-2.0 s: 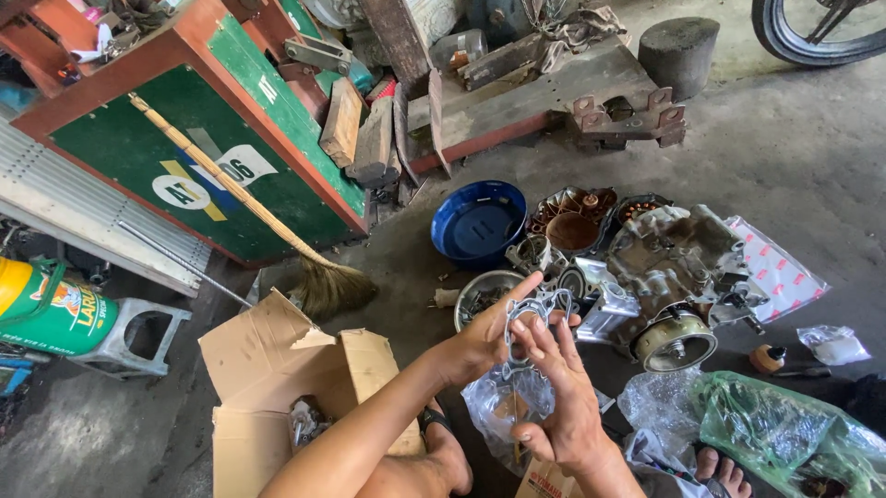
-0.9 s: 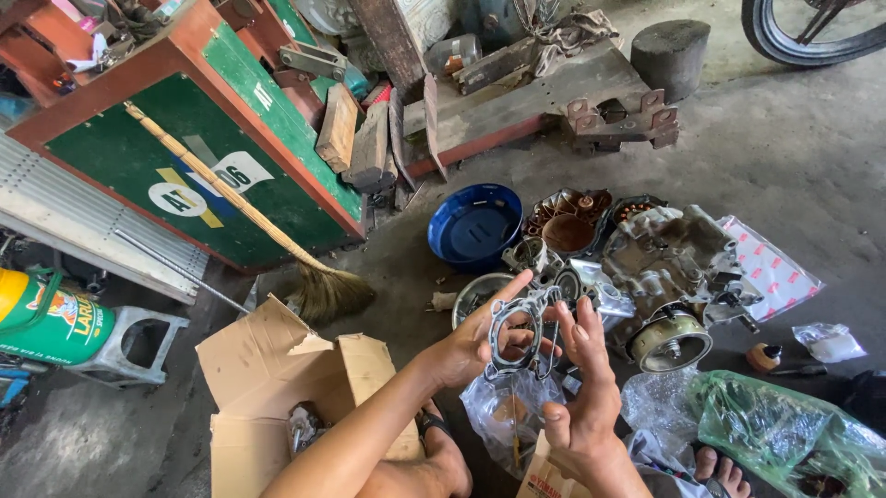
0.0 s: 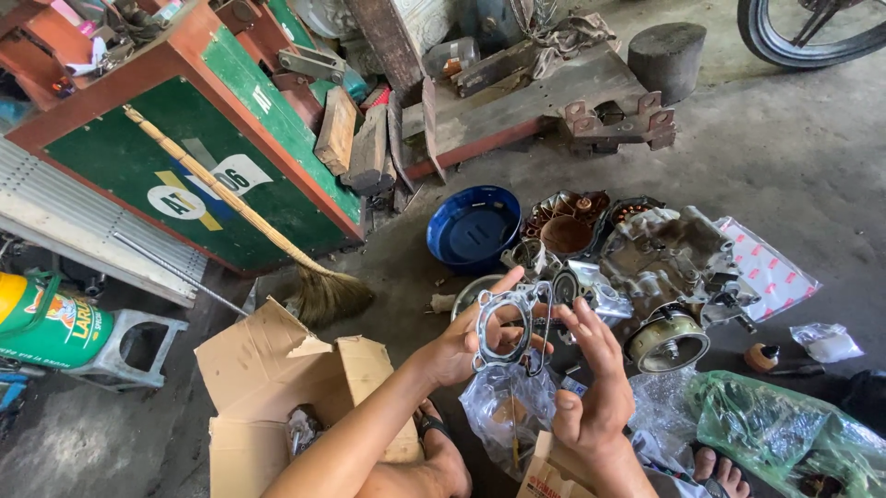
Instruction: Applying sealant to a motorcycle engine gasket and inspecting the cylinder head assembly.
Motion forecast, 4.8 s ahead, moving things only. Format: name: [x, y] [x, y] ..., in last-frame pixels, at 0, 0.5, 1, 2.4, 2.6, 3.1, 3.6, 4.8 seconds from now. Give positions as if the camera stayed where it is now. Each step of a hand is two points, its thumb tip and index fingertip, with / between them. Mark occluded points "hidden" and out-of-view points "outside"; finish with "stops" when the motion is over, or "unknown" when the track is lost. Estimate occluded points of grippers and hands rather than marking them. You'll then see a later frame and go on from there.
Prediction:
metal cylinder gasket: [512, 328] [513, 329] [509, 327] [472, 311] [472, 313] [468, 315] [476, 314] [479, 314]
left hand: [466, 342]/[520, 268] [466, 347]/[522, 270] [466, 343]/[520, 266] [419, 326]/[490, 253] [418, 327]/[492, 254] [416, 332]/[487, 256] [424, 330]/[495, 255] [434, 333]/[490, 252]
right hand: [560, 390]/[582, 321] [545, 394]/[562, 325] [612, 372]/[629, 312] [633, 488]/[647, 472] [629, 455]/[648, 453] [635, 450]/[643, 444] [596, 428]/[620, 421] [523, 368]/[524, 309]

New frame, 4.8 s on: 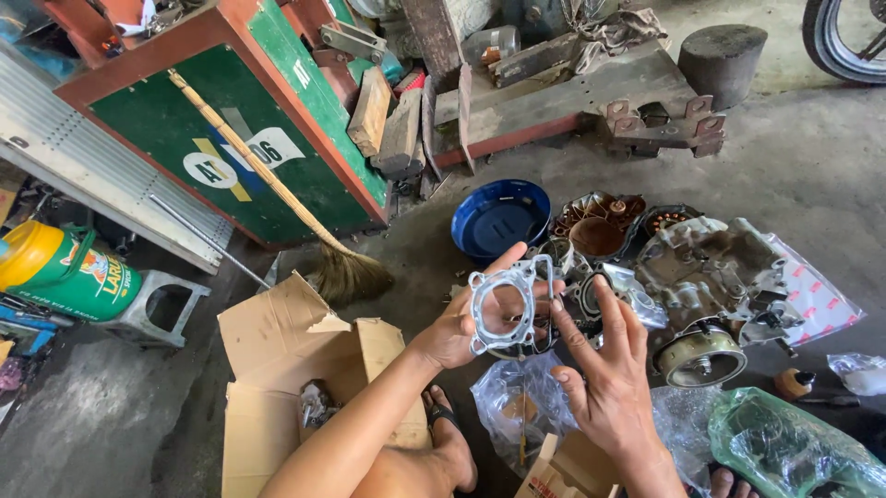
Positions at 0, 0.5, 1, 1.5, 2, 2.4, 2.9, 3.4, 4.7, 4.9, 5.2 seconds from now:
metal cylinder gasket: [509, 306] [500, 285] [508, 294] [508, 293] [510, 297] [511, 303] [509, 300] [493, 288] [482, 293] [479, 300] [482, 304]
grey cloth rag: [692, 486] [692, 486] [692, 486] [692, 486] [692, 486] [692, 486] [692, 486] [646, 476] [636, 473] [634, 472] hidden
left hand: [465, 320]/[525, 244] [453, 303]/[506, 230] [463, 311]/[511, 233] [463, 310]/[508, 233] [467, 320]/[517, 235] [467, 328]/[523, 238] [467, 318]/[522, 241] [445, 302]/[507, 229] [428, 310]/[501, 232] [426, 317]/[502, 236] [426, 324]/[508, 239]
right hand: [551, 365]/[556, 305] [540, 374]/[545, 315] [543, 383]/[540, 322] [542, 388]/[540, 331] [521, 394]/[526, 334] [501, 432]/[491, 368] [544, 403]/[540, 377] [651, 494]/[650, 493] unknown

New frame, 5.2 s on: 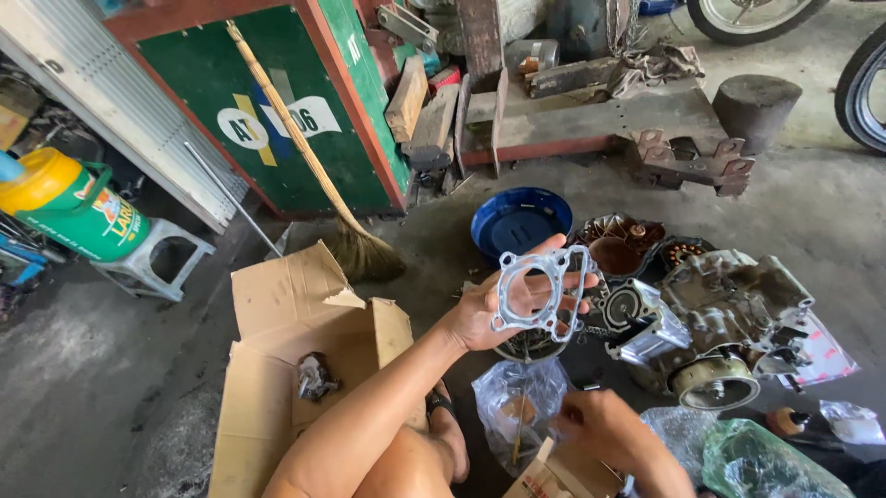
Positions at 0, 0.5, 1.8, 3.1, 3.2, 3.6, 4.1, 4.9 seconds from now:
metal cylinder gasket: [539, 292] [554, 311] [570, 315] [567, 312] [566, 312] [561, 307] [557, 306] [550, 305]
left hand: [488, 302]/[566, 234] [506, 317]/[587, 250] [522, 343]/[590, 258] [524, 321]/[581, 256] [522, 321]/[580, 254] [517, 316]/[575, 248] [512, 317]/[573, 248] [502, 309]/[579, 245]
right hand: [554, 424]/[569, 420] [566, 374]/[578, 331] [529, 386]/[555, 311] [541, 422]/[572, 324] [544, 422]/[572, 326] [551, 425]/[572, 331] [560, 416]/[576, 325] [657, 424]/[682, 354]

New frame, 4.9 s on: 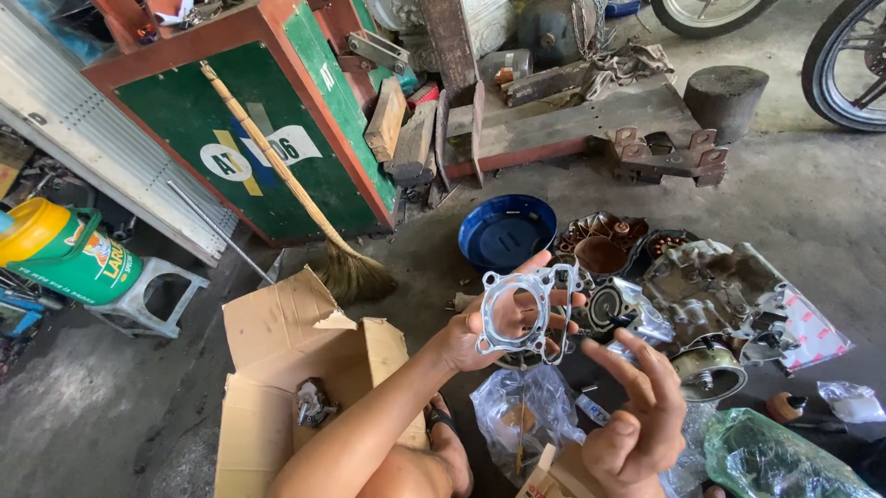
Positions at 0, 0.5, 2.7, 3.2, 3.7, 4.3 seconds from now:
right hand: [628, 422]/[650, 350] [557, 429]/[564, 354] unknown

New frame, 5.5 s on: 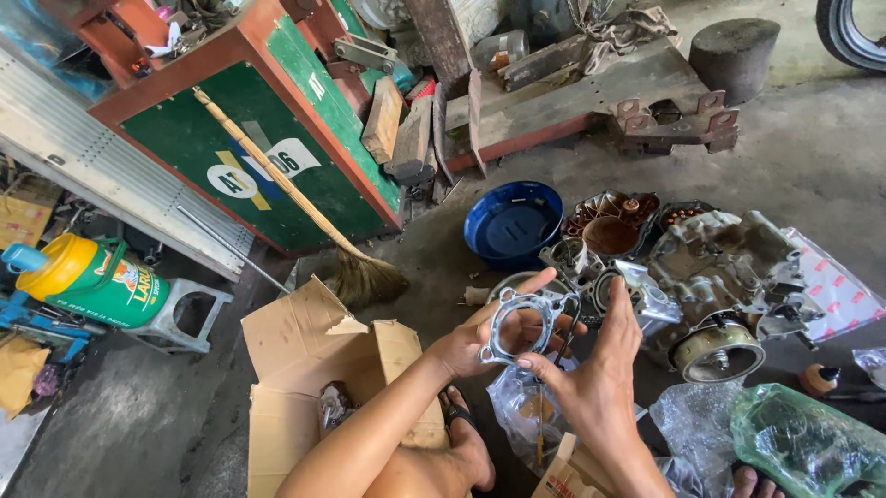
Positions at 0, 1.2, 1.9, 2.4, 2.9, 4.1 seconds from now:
metal cylinder gasket: [527, 328] [560, 321] [536, 298] [541, 336] [529, 359] [526, 350]
left hand: [479, 330]/[550, 268] [532, 357]/[521, 247] [544, 347]/[509, 244] [468, 287]/[514, 263] [476, 345]/[567, 304] [474, 354]/[556, 288]
right hand: [520, 361]/[625, 283] [615, 314]/[619, 320] [584, 321]/[575, 325] [610, 327]/[604, 332] [589, 332]/[583, 338] [536, 417]/[551, 415]

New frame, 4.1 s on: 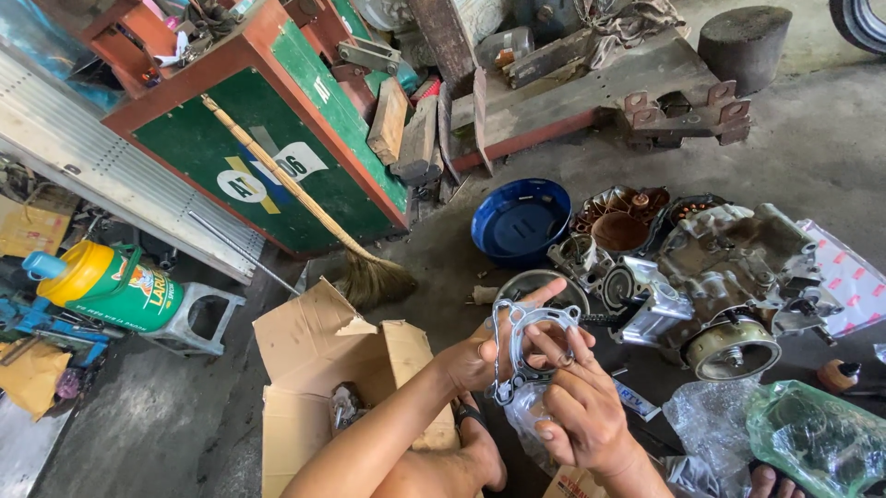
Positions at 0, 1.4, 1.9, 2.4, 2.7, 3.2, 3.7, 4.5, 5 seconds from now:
metal cylinder gasket: [533, 346] [525, 336] [524, 334] [525, 336] [530, 340] [537, 352] [546, 361] [539, 349] [519, 327]
left hand: [480, 350]/[562, 283] [484, 328]/[546, 263] [480, 333]/[543, 261] [479, 336]/[543, 259] [481, 344]/[547, 262] [492, 357]/[556, 274] [506, 370]/[564, 285] [491, 364]/[553, 273] [486, 324]/[529, 256]
right hand: [543, 413]/[559, 411] [545, 433]/[560, 415] [558, 429]/[574, 411] [572, 418]/[590, 405] [577, 410]/[593, 401] [582, 402]/[597, 398] [570, 407]/[589, 398] [655, 360]/[652, 368] outside

